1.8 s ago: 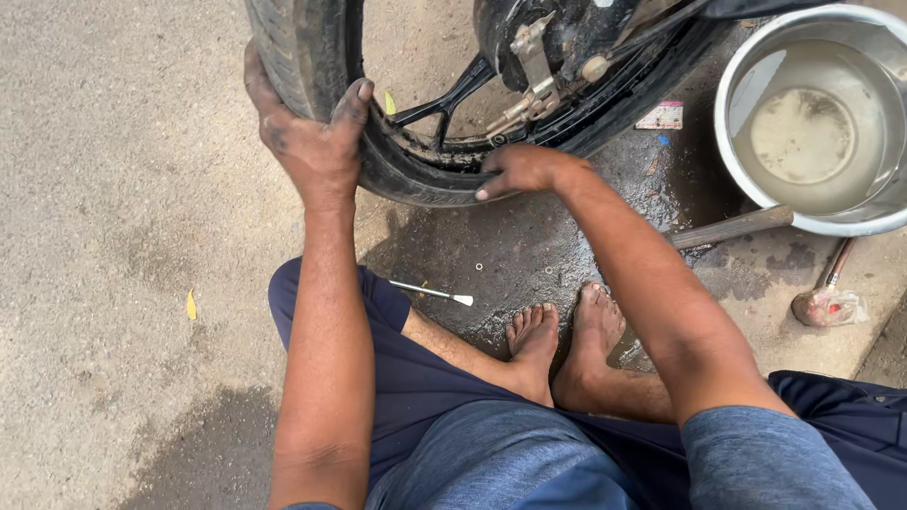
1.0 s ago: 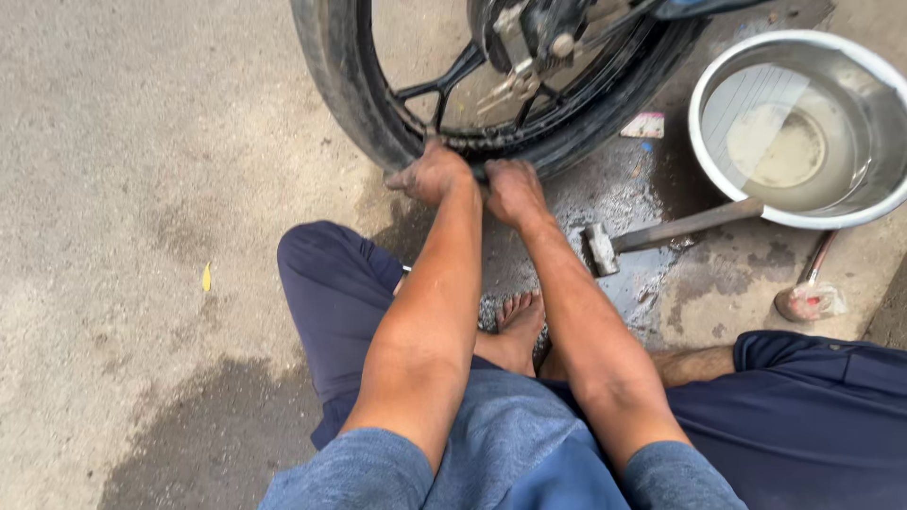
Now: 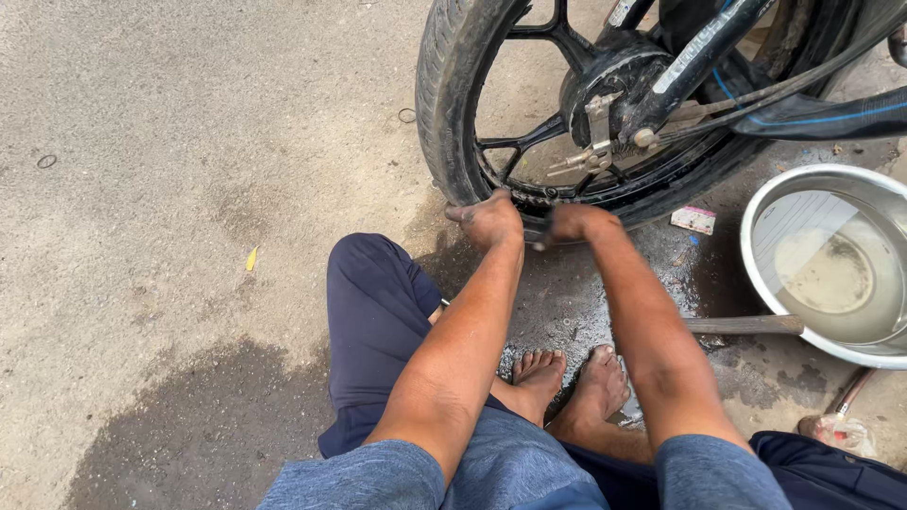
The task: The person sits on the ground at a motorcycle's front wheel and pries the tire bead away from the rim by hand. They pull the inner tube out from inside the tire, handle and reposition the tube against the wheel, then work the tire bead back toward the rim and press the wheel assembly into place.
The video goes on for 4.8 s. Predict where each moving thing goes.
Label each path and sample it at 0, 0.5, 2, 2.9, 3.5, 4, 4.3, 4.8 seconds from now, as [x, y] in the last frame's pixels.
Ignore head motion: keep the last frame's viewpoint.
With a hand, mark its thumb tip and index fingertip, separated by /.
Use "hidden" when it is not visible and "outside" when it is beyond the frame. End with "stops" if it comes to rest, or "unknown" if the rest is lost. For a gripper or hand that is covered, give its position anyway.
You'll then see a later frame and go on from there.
left hand: [503, 193]/[449, 207] [505, 192]/[448, 204] [483, 170]/[439, 149] [479, 179]/[441, 154] [471, 160]/[447, 141] [504, 81]/[429, 11] [481, 146]/[413, 97] [482, 143]/[417, 90]
right hand: [535, 247]/[541, 230] [525, 250]/[546, 237] [487, 237]/[502, 229] [498, 229]/[497, 217] [547, 251]/[566, 229] [457, 201]/[464, 196] [465, 201]/[463, 199] [480, 219]/[490, 216]

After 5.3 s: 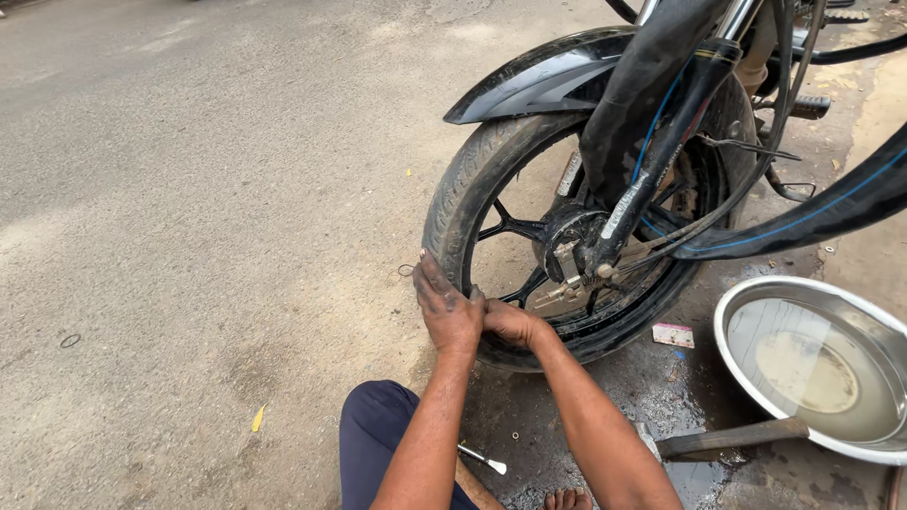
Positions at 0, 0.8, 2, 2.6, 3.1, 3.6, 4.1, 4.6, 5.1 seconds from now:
motorcycle front wheel with black tire: [571, 238] [572, 235] [567, 235] [578, 240] [574, 240] [567, 238] [556, 246] [550, 262] [548, 262]
left hand: [477, 288]/[420, 250] [474, 289]/[421, 253] [470, 267]/[425, 224] [475, 270]/[423, 228] [470, 302]/[438, 285] [486, 194]/[431, 169] [460, 281]/[416, 240] stops
right hand: [464, 325]/[450, 316] [481, 351]/[484, 344] [470, 321]/[465, 312] [539, 375]/[550, 351] [537, 375]/[552, 350] [445, 331]/[465, 324] [456, 349]/[457, 339] [531, 388]/[548, 371] [504, 381]/[517, 366]

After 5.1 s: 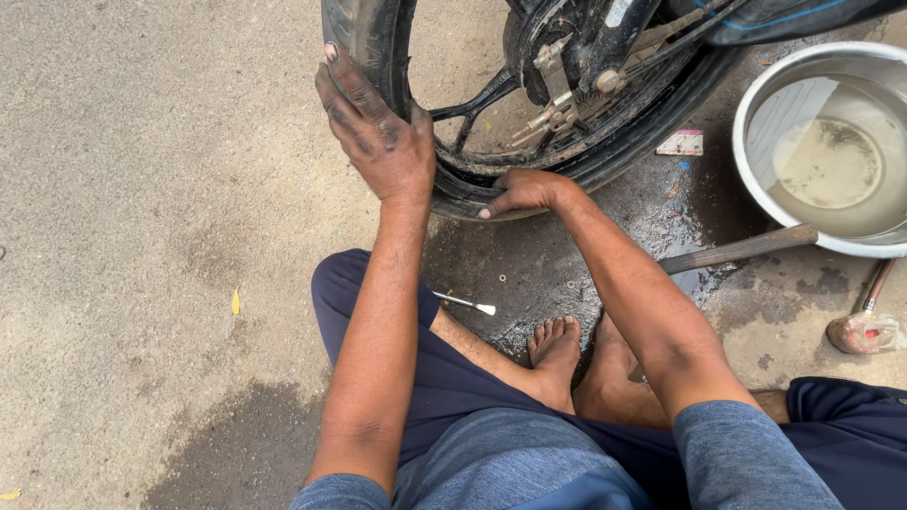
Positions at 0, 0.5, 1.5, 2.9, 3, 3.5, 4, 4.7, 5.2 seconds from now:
motorcycle front wheel with black tire: [527, 64] [535, 47] [545, 32] [549, 33] [549, 29] [552, 29] [554, 32] [540, 19] [520, 54]
left hand: [407, 104]/[335, 61] [427, 122]/[326, 90] [442, 8]/outside [403, 110]/[355, 37] [404, 109]/[355, 35] [405, 109]/[357, 36] [409, 106]/[357, 35] [398, 117]/[362, 106] [389, 95]/[336, 25]
right hand: [484, 219]/[499, 197] [513, 214]/[514, 190] [410, 187]/[425, 172] [488, 220]/[502, 195] [514, 219]/[529, 194] [491, 218]/[505, 198] [509, 212]/[517, 196] [547, 205]/[558, 187] [420, 201]/[427, 185]

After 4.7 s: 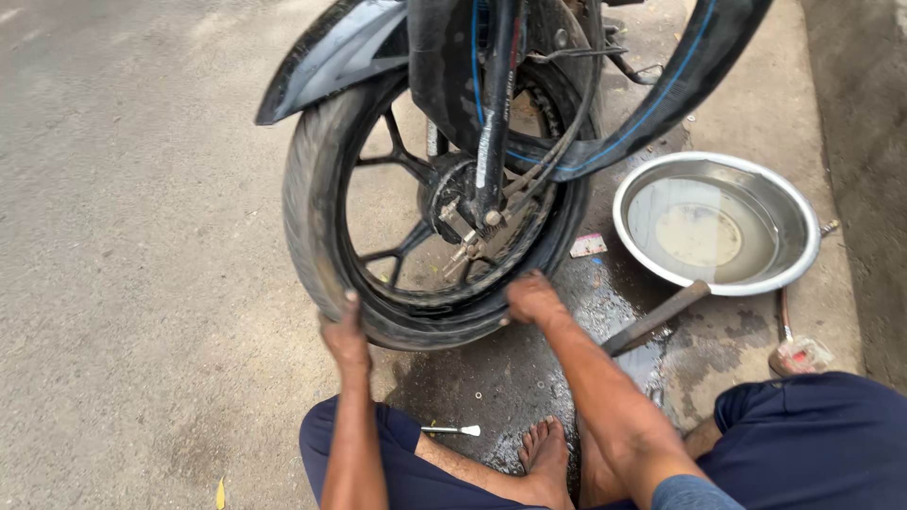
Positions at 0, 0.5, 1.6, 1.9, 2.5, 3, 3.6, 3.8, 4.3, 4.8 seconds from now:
motorcycle front wheel with black tire: [448, 191] [435, 218] [439, 208] [446, 200] [432, 229] [427, 232] [433, 226] [434, 221] [424, 227] [446, 182]
left hand: [354, 280]/[326, 280] [344, 266]/[296, 230] [379, 279]/[296, 253] [397, 318]/[357, 315] [354, 344]/[370, 325] [333, 347]/[353, 321] [305, 333]/[334, 313] [336, 344]/[360, 332] [304, 345]/[325, 317] [335, 257]/[267, 241]
right hand: [501, 321]/[506, 305] [387, 343]/[392, 330] [484, 337]/[490, 323] [506, 323]/[511, 299] [375, 348]/[388, 323] [377, 353]/[396, 319] [427, 363]/[439, 316] [384, 355]/[403, 308] [381, 365]/[398, 309] [522, 272]/[523, 272]

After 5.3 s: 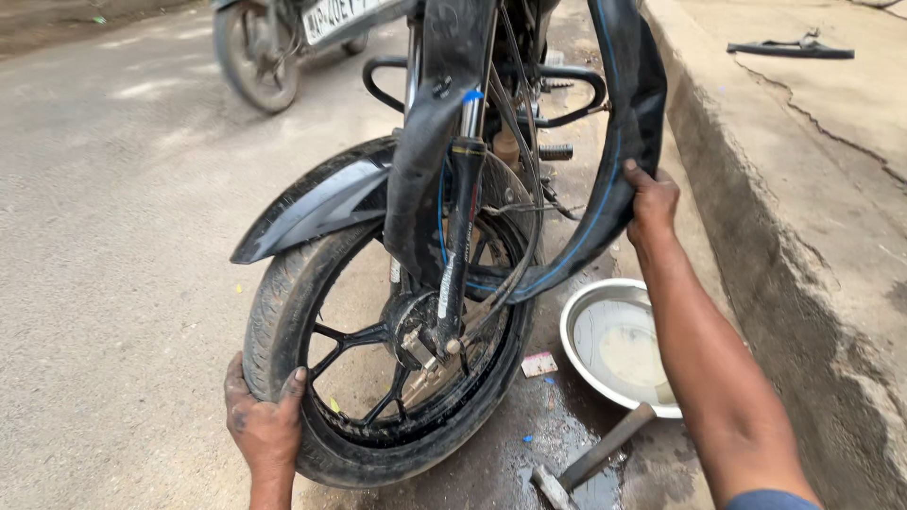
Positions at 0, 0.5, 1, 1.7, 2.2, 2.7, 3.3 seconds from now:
motorcycle front wheel with black tire: [404, 329] [409, 323] [406, 321] [408, 320] [413, 323] [408, 331] [418, 385]
black inner tube with blue stripe: [607, 205] [611, 221] [567, 211] [558, 227] [596, 185] [546, 131] [494, 386]
left hand: [304, 367]/[237, 359] [310, 361]/[242, 353] [307, 358]/[242, 351] [312, 406]/[258, 385] [336, 385]/[254, 361] [335, 386]/[256, 365] [406, 468]/[431, 465]
right hand: [635, 157]/[637, 158] [651, 149]/[625, 144] [593, 132]/[595, 114] [554, 100]/[552, 81] outside/[581, 8] [626, 16]/[634, 5] [495, 285]/[486, 280]

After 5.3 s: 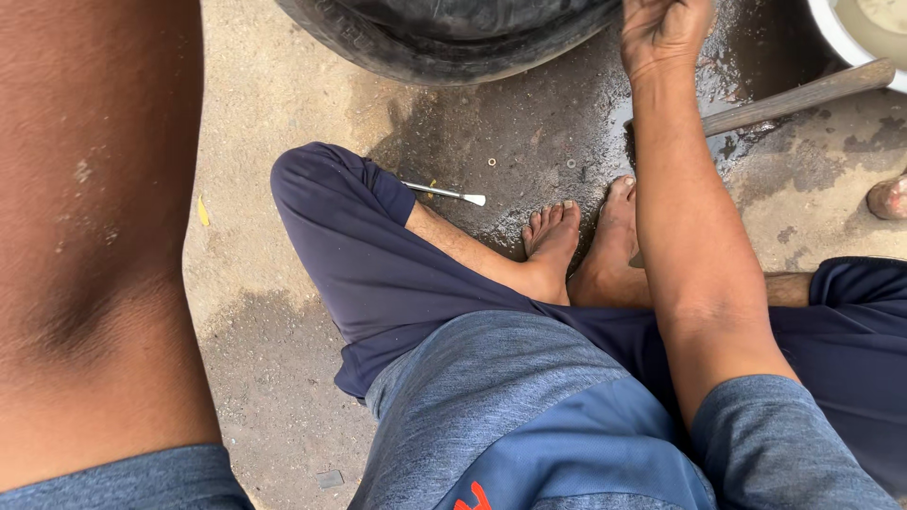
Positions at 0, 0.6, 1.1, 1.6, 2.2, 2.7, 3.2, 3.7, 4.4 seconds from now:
motorcycle front wheel with black tire: [453, 60] [453, 60] [453, 60] [453, 60] [453, 60] [453, 60] outside outside outside
black inner tube with blue stripe: hidden [471, 43] [509, 5] outside outside outside outside outside outside

